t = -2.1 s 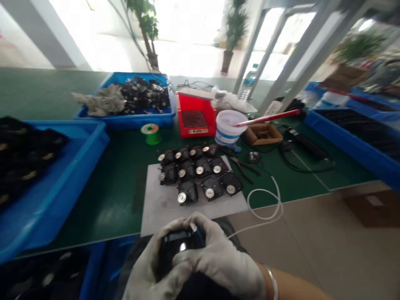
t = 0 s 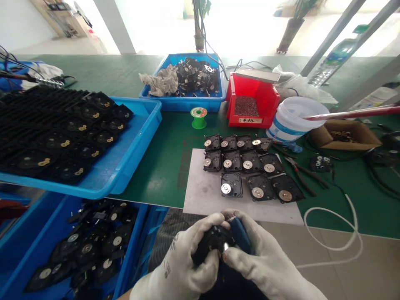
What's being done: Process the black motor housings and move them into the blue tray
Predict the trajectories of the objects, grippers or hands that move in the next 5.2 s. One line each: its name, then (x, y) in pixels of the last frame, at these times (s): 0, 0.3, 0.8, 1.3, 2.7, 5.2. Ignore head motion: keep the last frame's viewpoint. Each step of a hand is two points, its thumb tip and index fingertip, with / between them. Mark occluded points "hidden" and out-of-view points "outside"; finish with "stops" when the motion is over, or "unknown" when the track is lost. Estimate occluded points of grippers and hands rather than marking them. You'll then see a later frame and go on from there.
black motor housing: (214, 245) (211, 233) (210, 234) (210, 235) (209, 237) (203, 239)
blue rectangular battery: (239, 234) (235, 227) (234, 239) (231, 243) (230, 244) (237, 248)
left hand: (208, 250)/(225, 218) (214, 238)/(219, 211) (218, 240)/(218, 214) (217, 243)/(218, 215) (214, 245)/(217, 215) (205, 236)/(206, 210)
right hand: (222, 248)/(220, 218) (220, 228)/(223, 211) (230, 225)/(227, 231) (232, 229)/(227, 238) (229, 228)/(224, 235) (240, 222)/(226, 232)

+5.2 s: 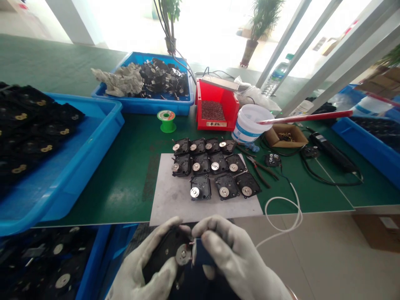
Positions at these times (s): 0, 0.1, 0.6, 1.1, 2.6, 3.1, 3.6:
black motor housing: (169, 252) (170, 247) (170, 248) (170, 251) (66, 275) hidden hidden
blue rectangular battery: (201, 253) (214, 244) (196, 255) (194, 257) hidden hidden (245, 222)
left hand: (171, 248)/(174, 219) (171, 247)/(174, 218) (175, 244)/(180, 219) (175, 252)/(181, 222) (66, 280)/(88, 248) (99, 226)/(107, 217) (173, 177)/(175, 171)
right hand: (203, 226)/(193, 239) (215, 208)/(198, 237) (197, 239)/(195, 247) (193, 244)/(194, 254) unknown

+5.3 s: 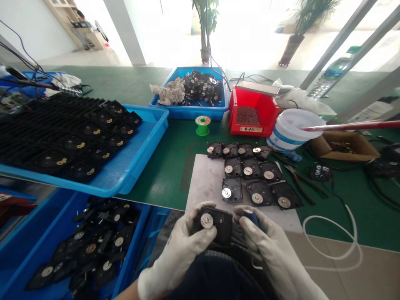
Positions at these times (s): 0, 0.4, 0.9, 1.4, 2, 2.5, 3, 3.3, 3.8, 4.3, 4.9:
black motor housing: (214, 226) (220, 234) (219, 236) (214, 235) (214, 242) (214, 242) (214, 242) (215, 247) (215, 244) (217, 242) (215, 246)
blue rectangular battery: (251, 219) (243, 229) (241, 236) (245, 245) (234, 249) (233, 249) (232, 249) (242, 243) (234, 236) (243, 241) (234, 255)
left hand: (219, 225)/(216, 207) (228, 255)/(227, 213) (236, 248)/(232, 223) (220, 242)/(217, 212) (217, 255)/(227, 222) (218, 253)/(226, 219) (218, 253)/(226, 221) (215, 268)/(226, 220) (234, 253)/(229, 225) (226, 250)/(226, 228) (222, 257)/(225, 224)
right hand: (239, 213)/(234, 213) (225, 236)/(222, 224) (219, 241)/(218, 231) (244, 228)/(241, 227) (239, 227)/(227, 222) (237, 226)/(227, 224) (236, 226)/(227, 224) (228, 256)/(220, 228) (220, 245)/(218, 229) (244, 229)/(236, 224) (239, 235)/(228, 230)

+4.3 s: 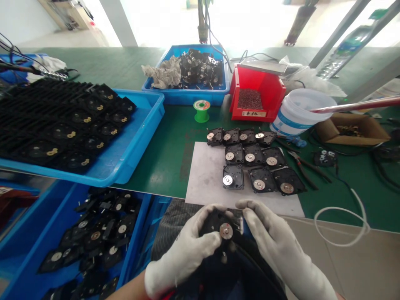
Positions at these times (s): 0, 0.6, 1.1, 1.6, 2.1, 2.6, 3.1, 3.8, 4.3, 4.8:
blue rectangular battery: (245, 227) (236, 240) (235, 241) (247, 227) (241, 230) (243, 229) (237, 240) (250, 229) (243, 230) (241, 229)
left hand: (227, 236)/(227, 215) (224, 242)/(226, 210) (220, 242)/(227, 210) (219, 247)/(229, 209) (237, 250)/(234, 215) (225, 229)/(224, 209) (224, 241)/(229, 211) (217, 253)/(223, 206) (218, 256)/(226, 209) (217, 252)/(216, 204)
right hand: (246, 215)/(238, 210) (241, 221)/(230, 216) (239, 220)/(230, 224) (230, 234)/(233, 203) (224, 244)/(220, 219) (246, 212)/(239, 211) (239, 220)/(233, 221) (235, 237)/(233, 205) (231, 256)/(220, 213) (229, 249)/(222, 212)

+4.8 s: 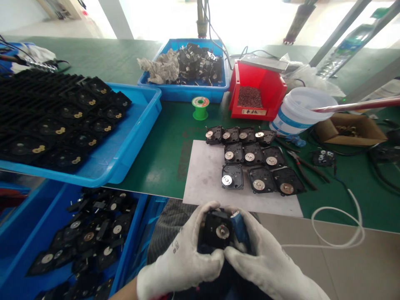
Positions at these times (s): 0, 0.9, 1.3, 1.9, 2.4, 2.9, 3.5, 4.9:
black motor housing: (217, 231) (217, 237) (215, 229) (212, 231) (213, 231) (211, 233) (211, 233) (208, 230)
blue rectangular battery: (240, 230) (237, 234) (245, 228) (236, 239) (236, 241) (235, 244) (235, 244) (230, 237)
left hand: (215, 254)/(215, 204) (211, 255)/(217, 209) (221, 237)/(220, 208) (220, 237)/(221, 208) (217, 236)/(221, 208) (220, 237)/(222, 210) (221, 231)/(218, 210) (215, 229)/(214, 208)
right hand: (227, 250)/(221, 212) (227, 255)/(216, 225) (249, 219)/(240, 215) (242, 220)/(234, 224) (241, 221)/(232, 223) (238, 223)/(230, 226) (239, 223)/(231, 229) (232, 227)/(227, 230)

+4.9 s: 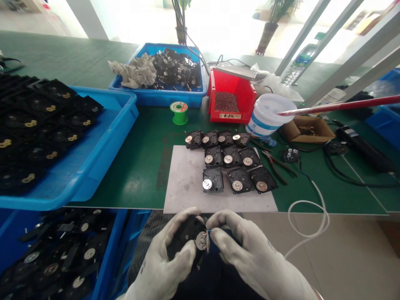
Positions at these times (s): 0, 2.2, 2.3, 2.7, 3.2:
black motor housing: (194, 139) (193, 138) (187, 141) (208, 236) (202, 248)
blue rectangular battery: (211, 242) hidden hidden (234, 218) (238, 240)
left hand: (196, 237)/(196, 214) (190, 150)/(193, 121) (185, 153)/(194, 129) (203, 261)/(218, 203) (216, 275)/(214, 227)

